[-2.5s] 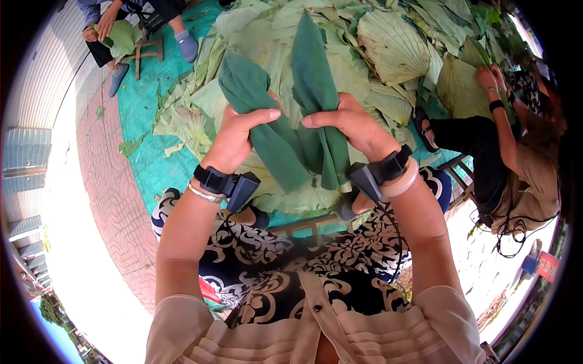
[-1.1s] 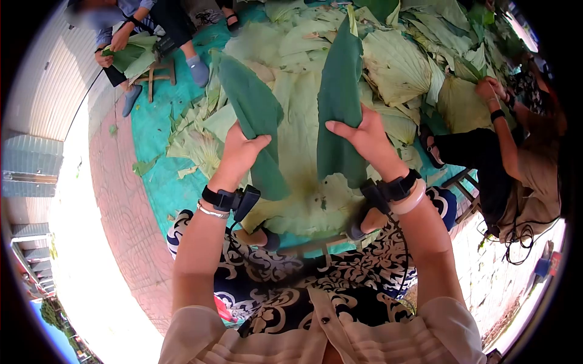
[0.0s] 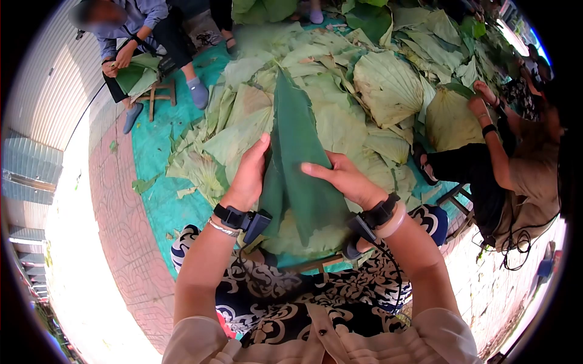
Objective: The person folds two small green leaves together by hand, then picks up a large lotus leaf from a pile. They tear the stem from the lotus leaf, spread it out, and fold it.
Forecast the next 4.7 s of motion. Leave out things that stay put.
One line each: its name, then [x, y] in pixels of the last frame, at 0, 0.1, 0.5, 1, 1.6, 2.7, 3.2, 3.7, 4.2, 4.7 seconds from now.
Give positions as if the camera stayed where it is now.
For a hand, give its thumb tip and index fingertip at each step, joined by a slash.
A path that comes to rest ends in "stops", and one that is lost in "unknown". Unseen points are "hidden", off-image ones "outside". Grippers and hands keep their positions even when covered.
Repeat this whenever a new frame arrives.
dark green leaf piece: [272, 187] [271, 189] [255, 135] [227, 114] [228, 108] [272, 132] [294, 144] [312, 142] [305, 147] [299, 153]
dark green leaf piece: [302, 155] [302, 154] [302, 143] [293, 137] [296, 139] [302, 156] [325, 174] [332, 174] [332, 185] [330, 191]
left hand: [272, 138]/[284, 134] [280, 148]/[285, 140] [258, 144]/[259, 133] [224, 137]/[224, 125] [223, 139]/[223, 126] [260, 159]/[263, 145] [278, 165]/[279, 157] [281, 187]/[284, 179] [296, 174]/[303, 165] [295, 176]/[302, 160]
right hand: [305, 166]/[300, 159] [307, 165]/[300, 157] [338, 134]/[344, 144] [353, 128]/[356, 136] [366, 123]/[358, 128] [348, 128]/[349, 113] [346, 137]/[343, 131] [343, 139]/[337, 132] [328, 156]/[322, 144] [326, 161]/[319, 152]

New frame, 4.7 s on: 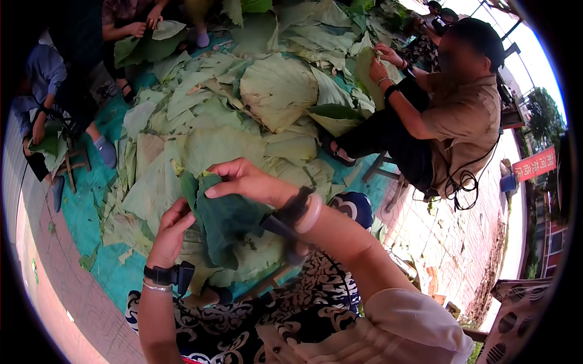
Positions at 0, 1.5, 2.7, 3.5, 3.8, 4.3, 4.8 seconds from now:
dark green leaf piece: [189, 191] [191, 241] [158, 159] [150, 219] [165, 245] hidden hidden
dark green leaf piece: [228, 218] [229, 206] [223, 139] [210, 160] [209, 178] [313, 31] [331, 36]
left hand: [192, 215]/[196, 196] [189, 209]/[191, 204] [109, 201]/[104, 193] [94, 207]/[89, 200] [93, 204]/[90, 198] [113, 193]/[111, 186] [137, 177]/[136, 172]
right hand: [210, 193]/[202, 186] [198, 174]/[197, 141] [264, 166]/[268, 167] [217, 194]/[232, 197] [214, 192]/[227, 192] [339, 35]/[340, 34] [280, 100]/[276, 105]

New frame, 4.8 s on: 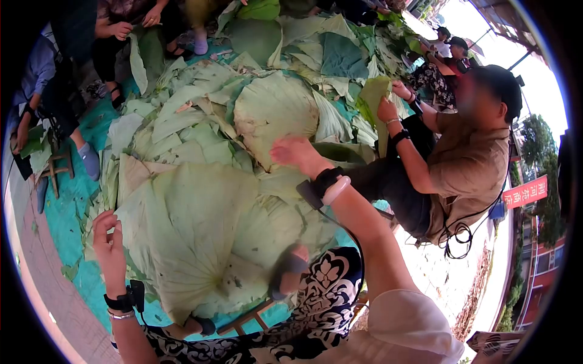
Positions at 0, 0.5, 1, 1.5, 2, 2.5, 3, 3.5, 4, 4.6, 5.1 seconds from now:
large lotus leaf: [200, 232] [200, 232] [200, 232] [200, 232] [190, 247] [221, 171] [275, 123] [246, 128] [233, 183] [222, 250] [207, 229]
left hand: [116, 226]/[115, 220] [101, 252]/[98, 243] [71, 272]/[70, 262] [80, 287]/[70, 265] [71, 272]/[73, 261] unknown
right hand: [279, 140]/[274, 144] [268, 188]/[263, 193] [228, 275]/[229, 274] [228, 274]/[229, 274] [205, 270]/[207, 270] [269, 271]/[276, 257] [422, 282]/[419, 254] [279, 177]/[283, 169] [224, 160]/[226, 170] [187, 230]/[192, 234] [188, 237]/[182, 234]

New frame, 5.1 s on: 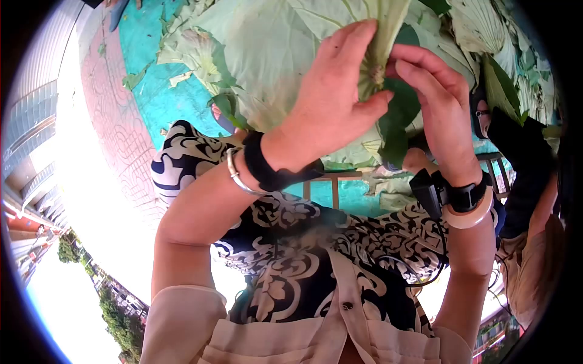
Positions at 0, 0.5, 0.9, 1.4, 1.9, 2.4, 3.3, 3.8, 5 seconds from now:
large lotus leaf: [378, 64] [387, 79] [406, 88] [384, 94] [369, 122] [364, 79] [387, 69] [386, 70] [363, 50]
left hand: [382, 92]/[375, 24] [339, 57]/[362, 23] [353, 71]/[375, 32] [357, 70]/[357, 50] [361, 79]/[354, 67] [337, 47]/[329, 49] [349, 52]/[347, 51] [350, 48]/[344, 52] [307, 27]/[310, 23]
right hand: [403, 64]/[387, 52] [412, 72]/[407, 45] [385, 75]/[388, 29] [422, 77]/[426, 64] [415, 78]/[419, 58] [407, 89]/[410, 61] [359, 123]/[372, 54] [358, 130]/[369, 58] [355, 137]/[364, 71]

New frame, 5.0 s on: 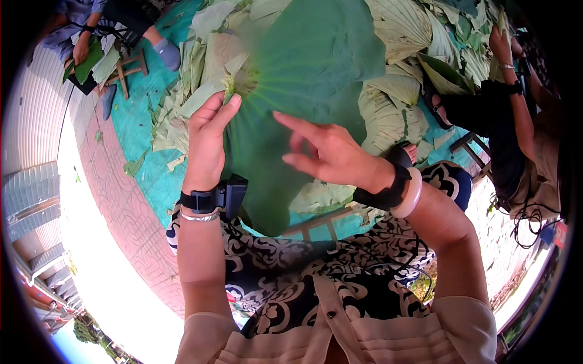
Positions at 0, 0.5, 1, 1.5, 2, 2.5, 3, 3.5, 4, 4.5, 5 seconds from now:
large lotus leaf: [291, 100] [300, 101] [298, 106] [313, 143] [306, 151] [307, 153] [308, 144] [305, 146] [307, 145] [304, 155] [316, 156]
left hand: [235, 100]/[239, 96] [255, 103]/[259, 96] [260, 110]/[259, 105] [290, 122]/[286, 113] [288, 116]/[285, 107] [287, 104]/[283, 97] [285, 108]/[282, 98] [280, 105]/[274, 95] [281, 105]/[277, 97] [278, 114]/[277, 94] [297, 133]/[275, 91]
right hand: [293, 160]/[278, 113] [289, 157]/[274, 107] [300, 131]/[290, 87] [309, 117]/[314, 103] [304, 114]/[311, 103] [302, 103]/[310, 101] [304, 102]/[305, 91] [298, 99]/[304, 92] [298, 98]/[306, 89] [292, 90]/[298, 80] [294, 91]/[301, 80]

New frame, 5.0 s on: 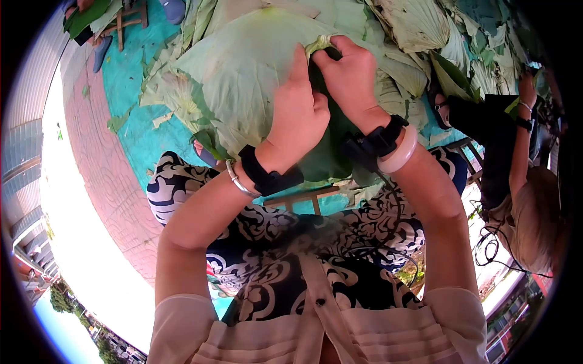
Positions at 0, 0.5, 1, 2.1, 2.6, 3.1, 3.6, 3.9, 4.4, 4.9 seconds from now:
large lotus leaf: [328, 123] [321, 99] [306, 103] [334, 114] [321, 119] [322, 122] [320, 120] [314, 124] [315, 124] [311, 131]
left hand: [313, 94]/[298, 46] [332, 120]/[298, 56] [344, 129]/[319, 66] [335, 111]/[319, 53] [293, 87]/[312, 56] [298, 93]/[307, 62] [306, 86]/[313, 74] [305, 86]/[313, 78] [304, 90]/[311, 77] [309, 91]/[303, 71]
right hand: [317, 52]/[325, 42] [324, 63]/[321, 52] [331, 65]/[330, 55] [346, 51]/[341, 44] [341, 65]/[333, 40] [336, 67]/[329, 54] [336, 67]/[327, 51] [333, 77]/[322, 55] [331, 73]/[322, 58] [320, 79]/[311, 63]

